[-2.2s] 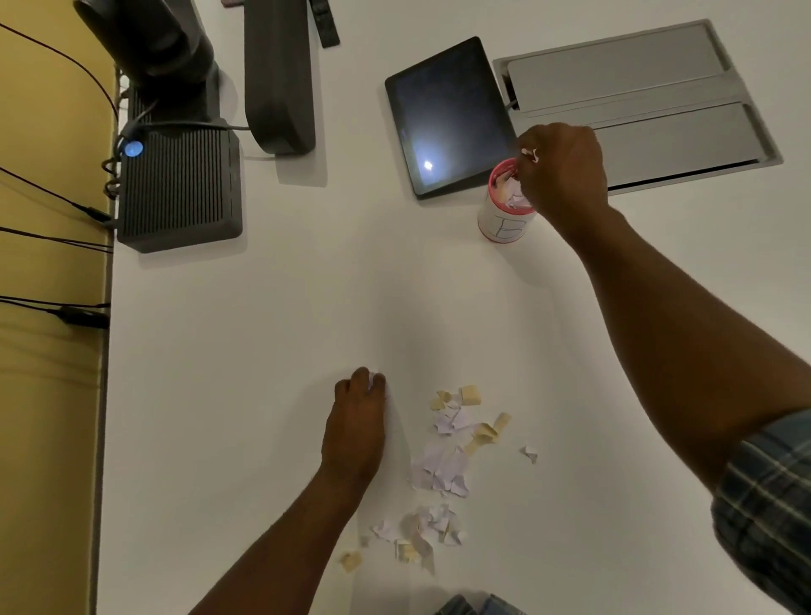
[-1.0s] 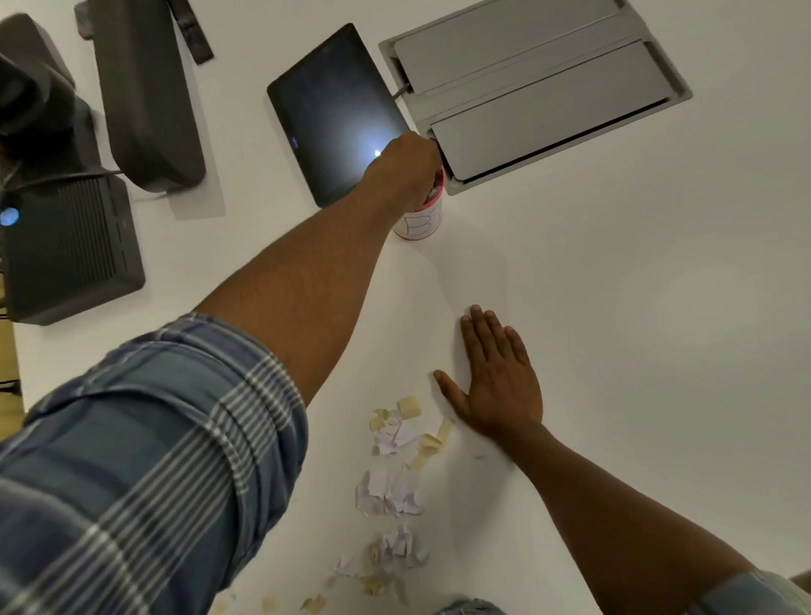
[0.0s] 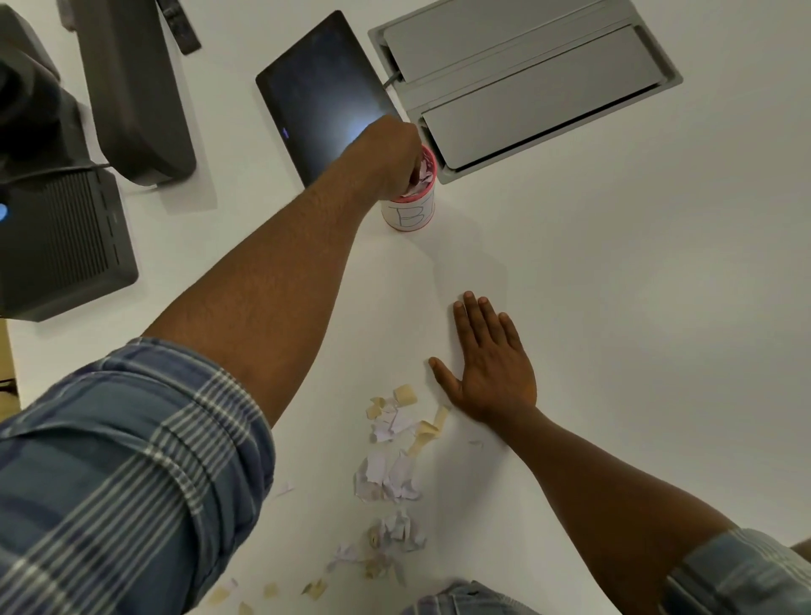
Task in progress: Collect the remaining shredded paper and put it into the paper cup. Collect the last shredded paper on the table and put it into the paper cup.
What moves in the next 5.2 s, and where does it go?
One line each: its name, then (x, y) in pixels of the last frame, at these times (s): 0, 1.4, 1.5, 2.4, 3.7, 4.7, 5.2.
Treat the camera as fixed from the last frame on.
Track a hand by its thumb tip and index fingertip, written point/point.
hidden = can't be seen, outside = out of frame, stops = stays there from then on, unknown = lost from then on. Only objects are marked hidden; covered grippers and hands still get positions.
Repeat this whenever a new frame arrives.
bunch of white paper shreds: (387, 477) (383, 481) (380, 487) (406, 410) hidden hidden hidden
bunch of white and yellow paper shreds: (345, 557) (345, 557) (345, 557) (338, 454) (334, 376) (398, 164) (412, 169)
left hand: (412, 172)/(405, 174) (315, 580)/(263, 548) (354, 590)/(293, 535) (327, 462)/(333, 458) (326, 385)/(328, 382) (390, 165)/(391, 164) (421, 182)/(412, 159)
right hand: (437, 356)/(465, 303) (392, 550)/(387, 448) (387, 556)/(374, 462) (399, 421)/(400, 411) (410, 183)/(413, 157) (463, 347)/(471, 317) (458, 346)/(470, 312)

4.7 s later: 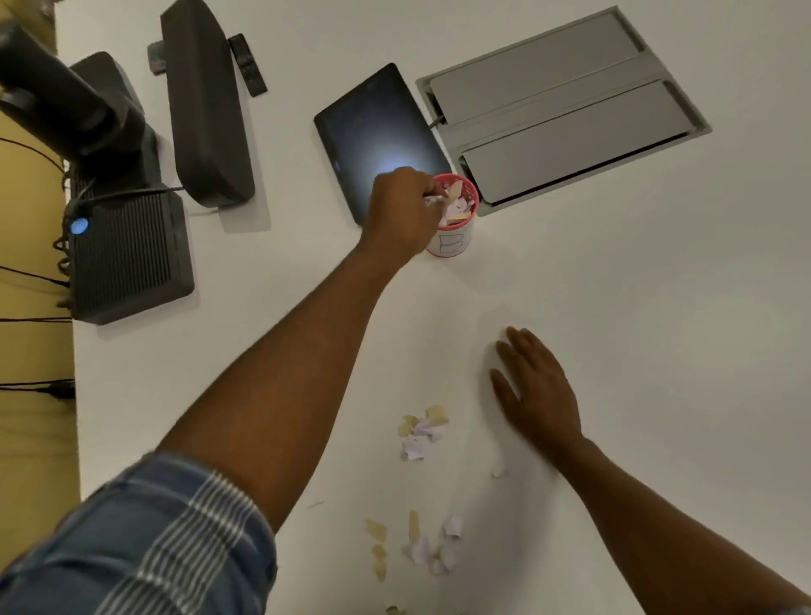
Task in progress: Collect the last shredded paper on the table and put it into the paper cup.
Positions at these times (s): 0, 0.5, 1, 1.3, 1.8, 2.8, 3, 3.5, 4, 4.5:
bunch of white and yellow paper shreds: (444, 198) (456, 202) (467, 206) hidden hidden hidden hidden hidden hidden hidden
clump of white and yellow paper shreds: (422, 431) (422, 431) (422, 431) (422, 431) (422, 431) (414, 466) (434, 483) (461, 471) (470, 326) (438, 201)
bunch of yellow paper shreds: (378, 549) (378, 549) (378, 549) (378, 549) (378, 549) (378, 540) (373, 530) (361, 503) (348, 477) (351, 418)
left hand: (438, 198)/(438, 197) (460, 214)/(453, 193) (451, 218)/(456, 193) (437, 224)/(456, 194) (417, 208)/(423, 203) (397, 566)/(374, 513) outside/(396, 531) (376, 578)/(380, 577) (346, 491)/(346, 488) (352, 418)/(345, 419)
right hand: (495, 371)/(503, 343) (490, 370)/(502, 338) (482, 374)/(501, 337) (482, 374)/(501, 337) (486, 374)/(500, 338) (425, 497)/(413, 475) (448, 508)/(434, 492) (476, 489)/(466, 489) (454, 336)/(452, 336) (437, 213)/(450, 192)

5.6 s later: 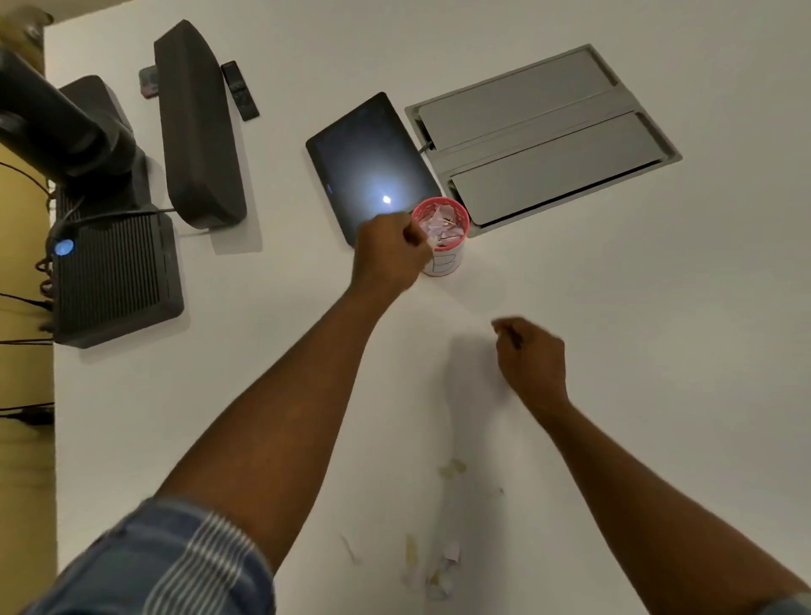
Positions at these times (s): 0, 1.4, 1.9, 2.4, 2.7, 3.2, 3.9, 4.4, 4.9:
small bunch of mixed paper shreds: (452, 469) (452, 469) (435, 557) (450, 564) (438, 575) (445, 556) (431, 572) (446, 547) hidden
small bunch of white and yellow shreds: (433, 568) (433, 568) (413, 569) (405, 562) (405, 557) (400, 562) (392, 579) (384, 575) (379, 405)
left hand: (422, 245)/(420, 247) (412, 583)/(374, 523) (406, 577)/(408, 557) (425, 586)/(388, 527) (398, 563)/(397, 545) (398, 570)/(390, 537) (388, 586)/(393, 573) (384, 572)/(387, 576) (383, 404)/(379, 397)
right hand: (505, 334)/(492, 325) (451, 500)/(448, 457) (445, 600)/(440, 566) (452, 575)/(490, 493) (430, 590)/(440, 549) (454, 571)/(449, 562) outside/(447, 596) (458, 559)/(448, 556) (475, 299)/(467, 298)

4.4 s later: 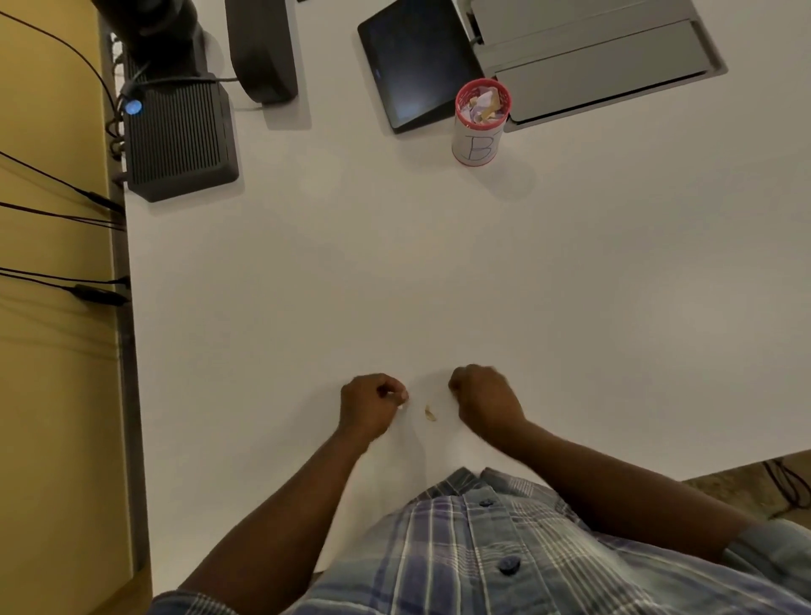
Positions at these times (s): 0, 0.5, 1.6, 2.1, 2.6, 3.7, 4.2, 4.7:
small bunch of mixed paper shreds: (454, 384) hidden (483, 96) hidden hidden hidden hidden hidden
small bunch of white and yellow shreds: (400, 401) (412, 253) (459, 108) hidden hidden hidden hidden hidden
small yellow paper scrap: (430, 413) (430, 413) (430, 413) (430, 413) (430, 413) (442, 366) (478, 112) (472, 102)
left hand: (401, 396)/(405, 395) (417, 251)/(414, 243) (463, 108)/(460, 105) (487, 118)/(483, 98) (464, 124)/(461, 108) (381, 309)/(347, 279) (379, 267)/(343, 239) (376, 264)/(342, 237)
right hand: (463, 389)/(455, 389) (508, 167)/(501, 161) (493, 82)/(486, 75) (538, 139)/(527, 138) (443, 344)/(439, 336) (446, 367)/(451, 368) (487, 104)/(496, 102) (477, 119)/(486, 108)

